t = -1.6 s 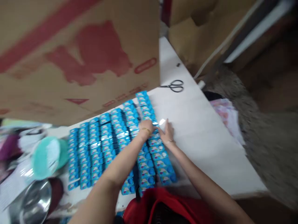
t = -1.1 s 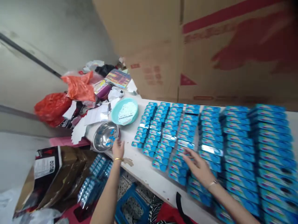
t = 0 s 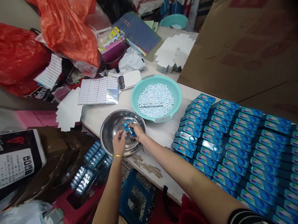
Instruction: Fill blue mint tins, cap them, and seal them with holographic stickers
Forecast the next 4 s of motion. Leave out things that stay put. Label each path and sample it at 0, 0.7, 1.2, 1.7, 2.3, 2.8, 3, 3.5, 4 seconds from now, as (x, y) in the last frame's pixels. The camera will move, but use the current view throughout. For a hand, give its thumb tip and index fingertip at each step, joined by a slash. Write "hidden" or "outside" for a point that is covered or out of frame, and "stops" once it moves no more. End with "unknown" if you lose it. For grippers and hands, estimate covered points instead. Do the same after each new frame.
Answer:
bunch of small blue caps: (129, 129) (232, 182) outside hidden outside outside outside outside outside

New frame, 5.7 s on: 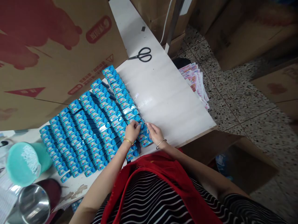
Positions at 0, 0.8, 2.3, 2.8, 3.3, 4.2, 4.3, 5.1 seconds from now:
bunch of small blue caps: (148, 131) (142, 141) hidden hidden (36, 202) (36, 202) (36, 202) hidden
sheet of holographic stickers: hidden outside outside (47, 179) (93, 149) (133, 136) (135, 135) (133, 137)
left hand: (141, 125)/(140, 128) (122, 145)/(137, 138) unknown
right hand: (147, 124)/(144, 125) (131, 149)/(131, 150) unknown

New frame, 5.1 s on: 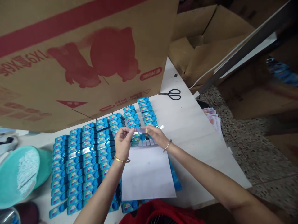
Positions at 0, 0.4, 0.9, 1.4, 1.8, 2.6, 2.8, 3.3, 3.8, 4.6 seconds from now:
sheet of holographic stickers: (147, 169) (147, 169) (147, 169) (147, 169) (147, 169) (149, 181) (153, 170) (161, 168) (160, 164) (152, 152)
holographic sticker strip: (141, 130) (146, 101) (145, 97) stops
holographic sticker strip: hidden hidden hidden hidden hidden hidden hidden hidden (149, 116) (133, 104)
left hand: (134, 129)/(131, 132) (141, 102)/(138, 104) (141, 98)/(141, 100) (141, 100)/(135, 96) (142, 100)/(136, 97) (133, 148)/(133, 148) (136, 142)/(137, 143) (147, 138)/(149, 137) (143, 132)/(146, 122) (141, 120)/(132, 109)
right hand: (146, 128)/(143, 133) (151, 100)/(154, 105) (150, 96)/(151, 99) (150, 100)/(148, 97) (154, 107)/(148, 101) (150, 155)/(149, 151) (145, 140)/(144, 141) (151, 130)/(151, 134) (152, 129)/(152, 133) (152, 128)/(149, 125)

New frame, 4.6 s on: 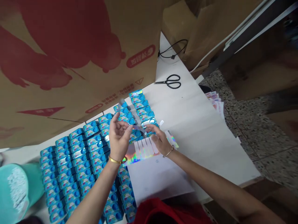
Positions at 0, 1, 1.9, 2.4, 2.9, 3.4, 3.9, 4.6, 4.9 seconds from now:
holographic sticker strip: (120, 106) (130, 100) (130, 92) (129, 94) (125, 96) (134, 98) (145, 99) (143, 103) (142, 104)
holographic sticker strip: (139, 129) (145, 109) stops
left hand: (133, 126)/(120, 113) (140, 109)/(129, 100) (136, 101)/(135, 104) (129, 97)/(126, 91) (121, 99)/(121, 96) (129, 98)/(127, 89) (143, 100)/(141, 92) (140, 103)/(133, 96) (139, 103)/(130, 98)
right hand: (149, 134)/(145, 128) (151, 106)/(151, 109) (149, 97)/(148, 99) (140, 97)/(135, 93) (134, 99)/(134, 95) (143, 90)/(138, 103) (149, 97)/(151, 102) (148, 102)/(147, 102) (149, 106)/(145, 105)

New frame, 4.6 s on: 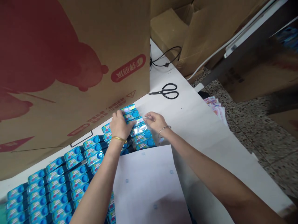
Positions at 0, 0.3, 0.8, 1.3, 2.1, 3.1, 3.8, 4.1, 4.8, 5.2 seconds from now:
sheet of holographic stickers: (148, 187) (148, 187) (154, 223) outside (174, 213) (180, 209) (180, 209) (182, 215) (184, 220) outside
holographic sticker strip: hidden hidden hidden hidden (135, 206) (147, 136) (146, 136) stops
left hand: (135, 121)/(126, 114) (134, 122)/(122, 116) (117, 170)/(118, 170) (128, 197)/(127, 198) (124, 211)/(121, 211) (141, 139)/(140, 141) (141, 139)/(135, 135) (135, 145)/(136, 141) (142, 188)/(144, 181) (146, 202)/(151, 195)
right hand: (144, 119)/(144, 119) (145, 124)/(141, 123) (155, 178)/(154, 183) (139, 202)/(137, 188) (144, 173)/(144, 171) (155, 132)/(154, 135) (157, 138)/(151, 136) (153, 159)/(157, 153) (148, 183)/(149, 183) (151, 166)/(151, 169)

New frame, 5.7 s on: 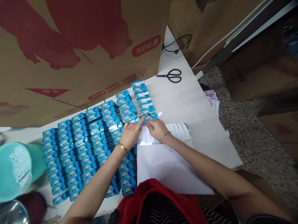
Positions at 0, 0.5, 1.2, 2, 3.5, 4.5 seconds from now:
sheet of holographic stickers: (168, 159) (164, 160) (155, 149) stops
holographic sticker strip: (145, 115) (140, 122) (121, 107) (135, 99) (142, 90) (140, 89)
holographic sticker strip: hidden hidden (140, 123) (151, 109) (146, 110) (146, 110)
left hand: (140, 128)/(144, 118) (137, 137)/(140, 125) (136, 123)/(124, 109) (147, 110)/(137, 99) (135, 89)/(134, 91) (136, 89)/(129, 84)
right hand: (147, 124)/(147, 128) (145, 127)/(144, 130) (148, 126)/(144, 123) (158, 106)/(157, 110) (146, 84)/(148, 89) (147, 89)/(143, 89)

